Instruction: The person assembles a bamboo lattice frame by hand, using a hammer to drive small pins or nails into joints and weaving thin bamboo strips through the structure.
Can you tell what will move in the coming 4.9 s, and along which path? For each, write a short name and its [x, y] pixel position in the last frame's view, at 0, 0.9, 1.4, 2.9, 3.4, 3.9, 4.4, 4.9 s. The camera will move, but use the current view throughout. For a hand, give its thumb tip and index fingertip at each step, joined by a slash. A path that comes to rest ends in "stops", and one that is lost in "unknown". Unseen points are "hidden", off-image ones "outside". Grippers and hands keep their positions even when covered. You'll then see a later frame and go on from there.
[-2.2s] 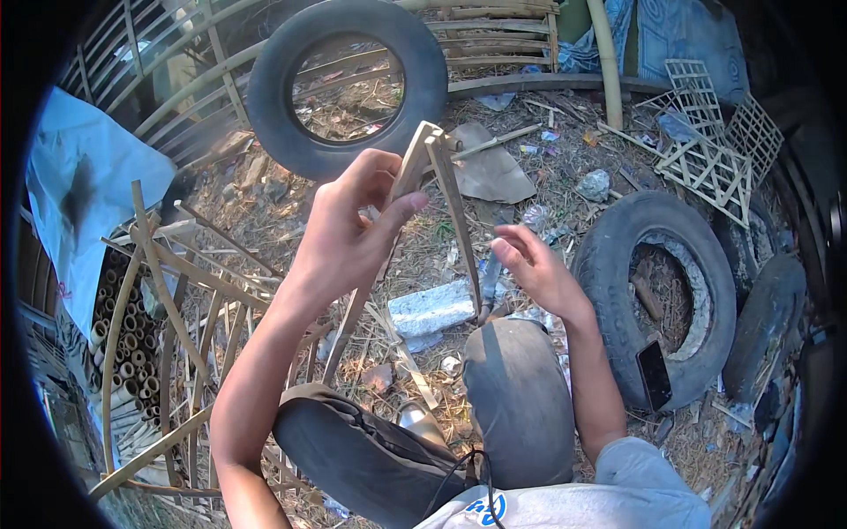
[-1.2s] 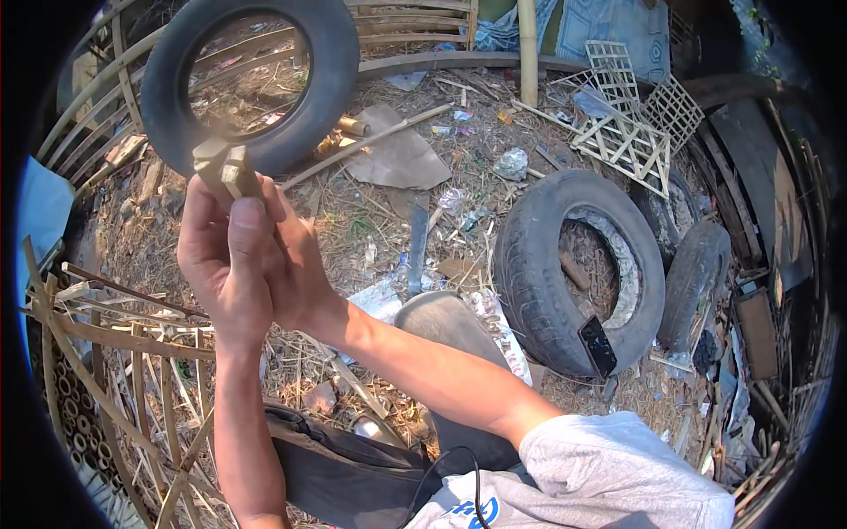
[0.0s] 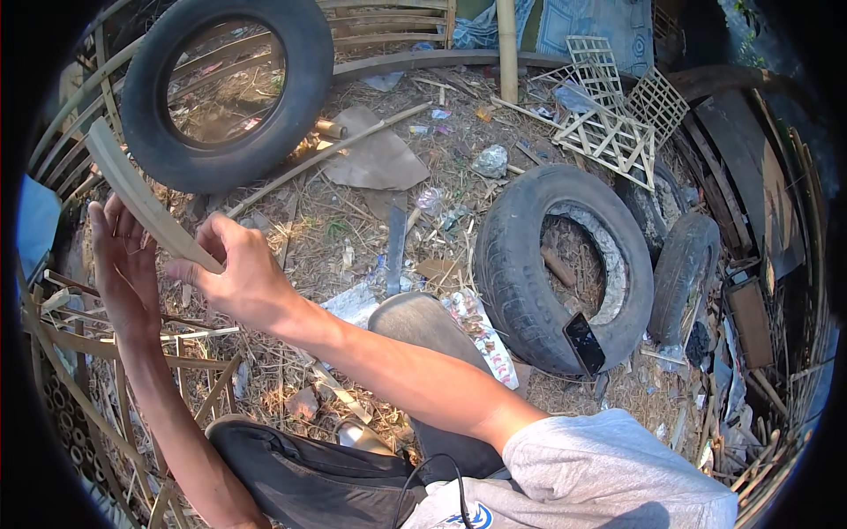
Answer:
pair of flat bamboo strips: [165, 225] [208, 265] [212, 268] [231, 264] [218, 255] [234, 248] [279, 220] [262, 240]
left hand: [93, 212]/[125, 184] [162, 198]/[171, 186] [161, 196]/[172, 183] [202, 206]/[194, 204] [195, 208]/[194, 204] [190, 183]/[206, 175] [236, 161]/[241, 166] [222, 174]/[230, 170]
right hand: [170, 278]/[199, 260] [195, 253]/[220, 257] [198, 247]/[220, 254] [215, 235]/[237, 237] [209, 247]/[223, 249] [227, 232]/[232, 226] [278, 196]/[277, 193] [257, 217]/[258, 218]

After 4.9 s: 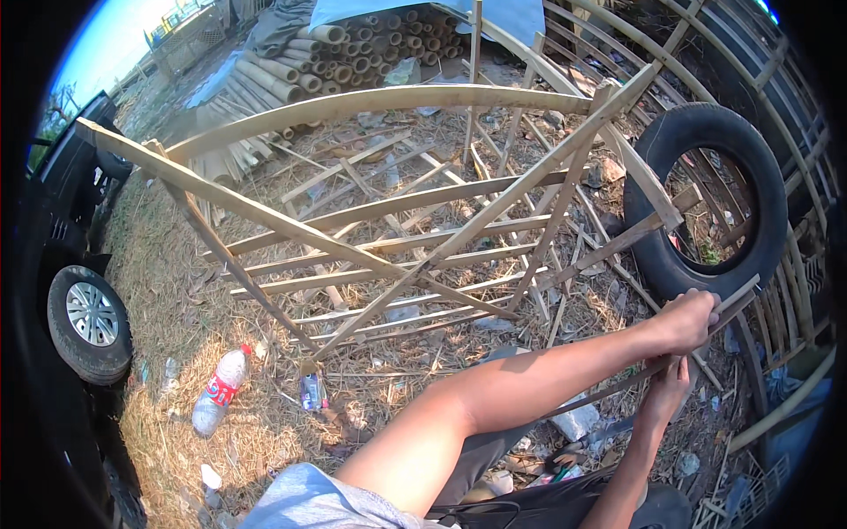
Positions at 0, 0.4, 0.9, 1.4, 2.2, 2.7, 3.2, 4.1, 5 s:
right hand: [678, 349]/[669, 341] [672, 354]/[658, 350] [666, 354]/[658, 343] [655, 345]/[648, 334] [657, 346]/[645, 337] [664, 347]/[653, 337] [676, 348]/[656, 337] [698, 354]/[674, 342] [677, 352]/[656, 335]

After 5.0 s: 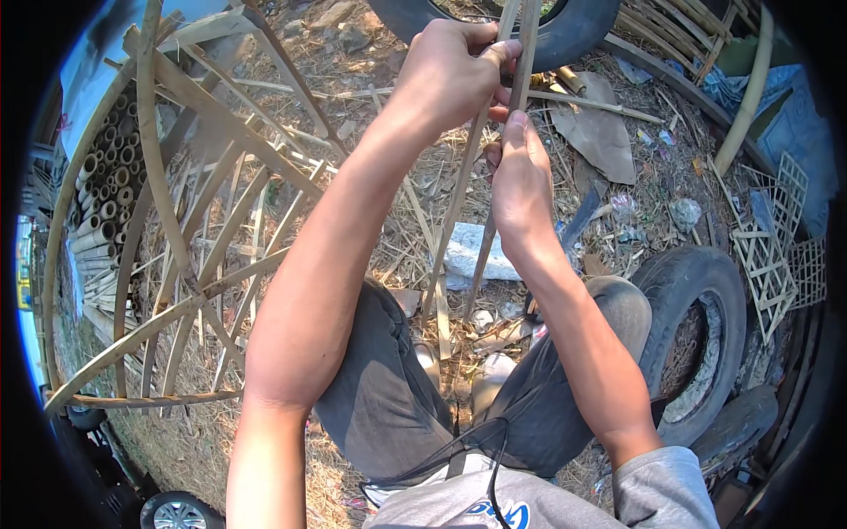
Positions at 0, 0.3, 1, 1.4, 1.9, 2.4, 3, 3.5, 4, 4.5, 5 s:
pair of flat bamboo strips: [492, 132] [506, 126] [501, 124] [502, 140] [497, 162] [495, 160] [445, 169] [407, 168] [436, 159] [490, 187] [489, 170]
left hand: [511, 48]/[513, 45] [515, 58]/[515, 55] [522, 64]/[513, 56] [538, 75]/[515, 67] [538, 130]/[489, 125] [499, 179]/[476, 158] [481, 172]/[459, 166] [451, 190]/[443, 179] [510, 151]/[501, 132] [514, 64]/[503, 92] [513, 55]/[507, 85]
right hand: [521, 113]/[486, 115] [549, 105]/[515, 108] [543, 104]/[502, 111] [496, 110]/[490, 104] [566, 88]/[538, 90] [617, 101]/[598, 97] [497, 130]/[521, 148] [458, 203]/[494, 159] [481, 203]/[496, 194] [449, 140]/[470, 158] [476, 151]/[483, 151]

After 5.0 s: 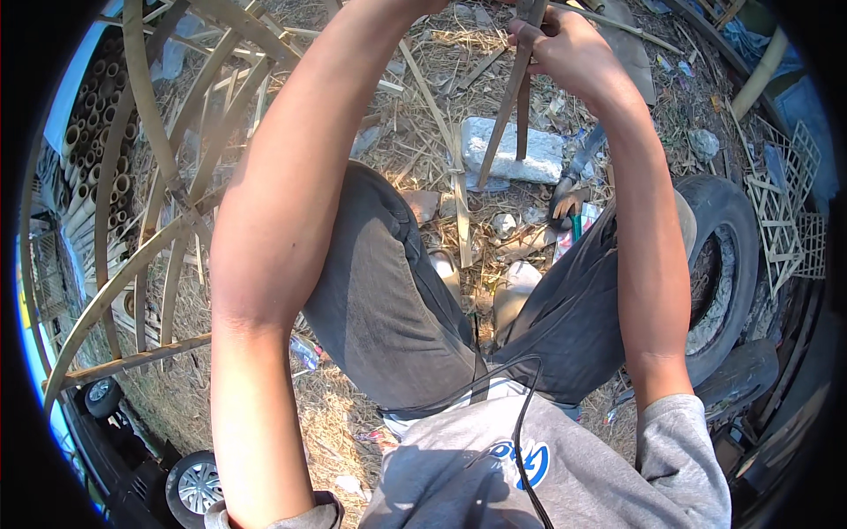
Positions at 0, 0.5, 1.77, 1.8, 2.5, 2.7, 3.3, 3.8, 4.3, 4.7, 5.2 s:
pair of flat bamboo strips: [527, 46] [611, 16] [451, 46] [452, 58] outside outside [733, 98] [723, 110] [748, 139] [759, 138] [772, 127]
long thin bamboo strip: [741, 138] [741, 138] [741, 138] [741, 138] [741, 138] [741, 138] [741, 138] [741, 138] [755, 164] [763, 162] [769, 149]
bundle of bamboo slats: hidden hidden hidden hidden hidden hidden hidden [716, 242] [731, 240] [731, 233] [730, 217]
left hand: outside [666, 27]/[635, 49] [483, 60]/[413, 63] [477, 66]/[408, 68] outside outside [743, 139]/[737, 135] [728, 136]/[726, 137] [753, 154]/[746, 143] [763, 156]/[756, 143] [774, 146]/[770, 133]
right hand: [510, 29]/[514, 34] [554, 116]/[570, 144] [648, 168]/[650, 194] [660, 177]/[666, 207] [705, 198]/[708, 221] [734, 167]/[734, 173] [729, 234]/[736, 253] [718, 243]/[719, 253] [734, 232]/[730, 244] [733, 229]/[729, 240] [735, 217]/[731, 226]

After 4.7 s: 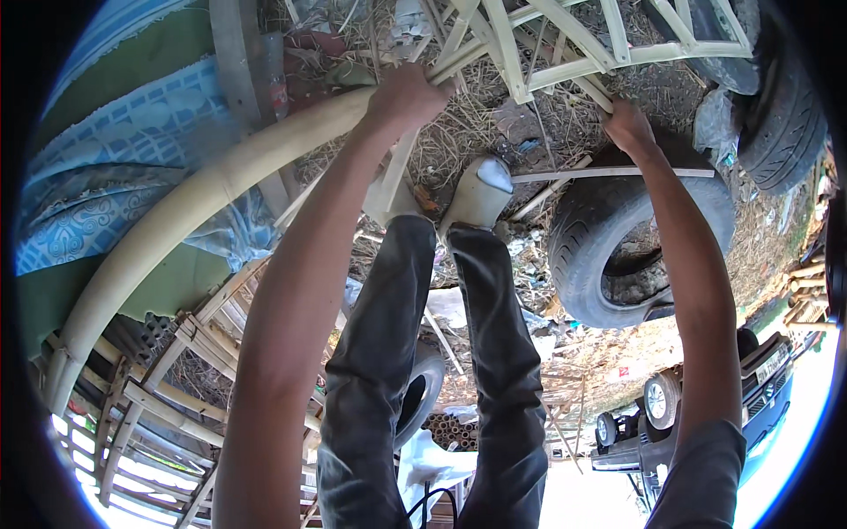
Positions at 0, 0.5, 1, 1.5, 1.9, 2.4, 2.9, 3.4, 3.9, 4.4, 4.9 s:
pair of flat bamboo strips: [417, 106] [409, 178] [366, 230] [390, 239] [403, 273] [409, 278] [405, 270] [401, 264] [403, 251] [429, 259] [360, 267]
long thin bamboo strip: [450, 46] [441, 109] [374, 206] [396, 220] [409, 223] [420, 236] [413, 236] [407, 226] [408, 213] [431, 221] [410, 183]
bundle of bamboo slats: [598, 95] [589, 173] [529, 265] [519, 233] [504, 208] [516, 201] [502, 212] [559, 288] [538, 196] [545, 187] [581, 225]
left hand: [454, 86]/[429, 99] [449, 149]/[427, 176] [385, 224]/[381, 245] [408, 243]/[406, 259] [416, 269]/[408, 264] [419, 272]/[413, 265] [414, 270]/[412, 263] [416, 258]/[410, 257] [421, 248]/[412, 242] [444, 256]/[432, 240] [411, 254]/[411, 236]
right hand: [597, 107]/[609, 104] [593, 198]/[603, 204] [513, 305]/[507, 317] [497, 258]/[502, 261] [477, 238]/[487, 251] [473, 220]/[471, 231] [478, 223]/[474, 238] [540, 284]/[530, 284] [518, 189]/[533, 203] [523, 184]/[543, 195] [555, 216]/[555, 214]

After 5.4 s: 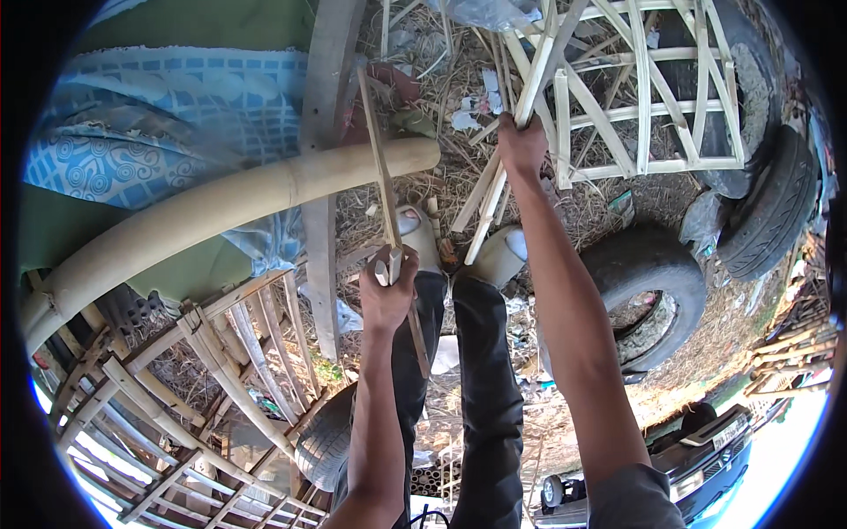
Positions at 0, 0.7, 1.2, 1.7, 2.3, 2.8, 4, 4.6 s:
pair of flat bamboo strips: [388, 270] [442, 238] [442, 250] [465, 263] [444, 258] [439, 258] [458, 274] [461, 269]
long thin bamboo strip: [390, 218] [438, 204] [439, 201] [459, 218] [438, 215] [430, 199] [423, 135] [431, 150]
bundle of bamboo slats: [523, 112] [517, 122] [518, 236] [494, 330] [508, 316] [616, 282] [483, 214] [472, 214]
pale blue plastic bag: [490, 11] [490, 11] [483, 14] [465, 118] [536, 139] [504, 73] [493, 90] [493, 90]
left hand: [410, 259]/[411, 256] [447, 241]/[441, 239] [452, 243]/[442, 241] [483, 253]/[466, 250] [460, 249]/[445, 254] [455, 247]/[442, 250] [502, 312]/[481, 245] [500, 278]/[471, 218]
right hand: [504, 115]/[516, 117] [500, 116]/[519, 120] [497, 234]/[499, 236] [459, 359]/[460, 367] [472, 353]/[474, 364] [563, 317]/[566, 342] [471, 292]/[467, 271] [465, 328]/[484, 247]

